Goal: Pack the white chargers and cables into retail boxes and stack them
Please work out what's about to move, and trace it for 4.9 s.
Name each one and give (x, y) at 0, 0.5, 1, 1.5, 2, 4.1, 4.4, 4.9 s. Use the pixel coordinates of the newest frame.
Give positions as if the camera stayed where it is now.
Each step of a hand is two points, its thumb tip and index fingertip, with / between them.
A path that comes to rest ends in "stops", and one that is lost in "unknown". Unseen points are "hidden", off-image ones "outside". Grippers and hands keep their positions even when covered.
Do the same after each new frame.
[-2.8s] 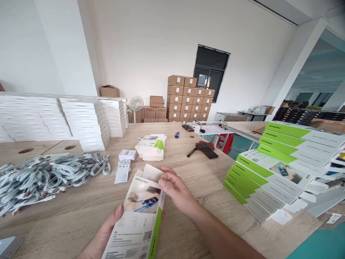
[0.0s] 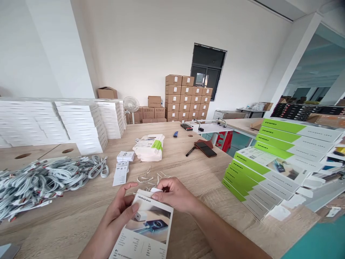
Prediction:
white and green retail box: (144, 234) (134, 228) (140, 238) (142, 239) hidden (121, 166) (134, 175) (139, 176)
tray with white charger and cable: hidden hidden hidden hidden outside (23, 213) (168, 157) (169, 159)
left hand: (140, 200)/(138, 186) (130, 190)/(129, 185) (136, 204)/(138, 195) (140, 211)/(145, 206) (136, 258)/(147, 243) (104, 185)/(115, 185) (126, 191)/(126, 186) (133, 192)/(132, 184)
right hand: (152, 197)/(158, 199) (156, 186)/(150, 191) (149, 197)/(150, 205) (154, 185)/(154, 197) (117, 184)/(112, 183) (55, 212)/(64, 169) (171, 159)/(179, 147) (173, 164)/(180, 151)

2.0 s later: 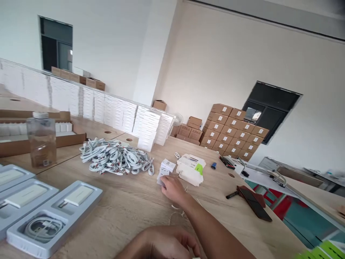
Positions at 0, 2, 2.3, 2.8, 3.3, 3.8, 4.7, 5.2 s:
white and green retail box: hidden (176, 172) (185, 187) (188, 190) (189, 190) (192, 187) (194, 219) (187, 231)
tray with white charger and cable: (58, 214) (136, 176) (221, 188) (217, 189) (214, 186) (215, 186) hidden hidden
left hand: outside (161, 181)/(166, 186) (177, 198)/(175, 192) (182, 202)/(180, 193) (184, 204)/(180, 193) (185, 202)/(178, 186) (185, 193)/(177, 178) (185, 199)/(183, 188)
right hand: (163, 186)/(159, 182) (147, 186)/(157, 158) (224, 192)/(232, 183) (221, 197)/(230, 187) (219, 196)/(227, 185) (224, 191)/(238, 185) (213, 204)/(208, 185) (205, 201)/(201, 193)

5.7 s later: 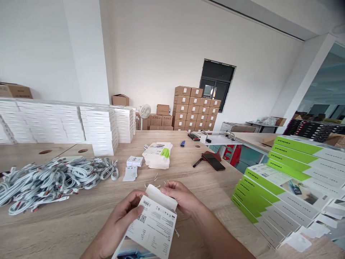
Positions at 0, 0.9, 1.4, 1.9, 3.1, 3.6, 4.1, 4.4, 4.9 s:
white and green retail box: (148, 232) (145, 230) (149, 236) (140, 228) (143, 189) (263, 158) (286, 176) (273, 176) (285, 177)
left hand: (144, 203)/(150, 196) (140, 200)/(144, 189) (148, 208)/(153, 194) (137, 196)/(138, 189) (131, 187)/(122, 182) (141, 193)/(126, 173) (143, 196)/(136, 179) (142, 196)/(136, 179) (143, 202)/(144, 206)
right hand: (161, 188)/(163, 191) (158, 196)/(157, 200) (154, 201)/(153, 202) (158, 192)/(157, 197) (146, 224)/(152, 178) (273, 182)/(271, 152) (278, 195)/(284, 166) (260, 188)/(258, 158) (166, 165)/(168, 149)

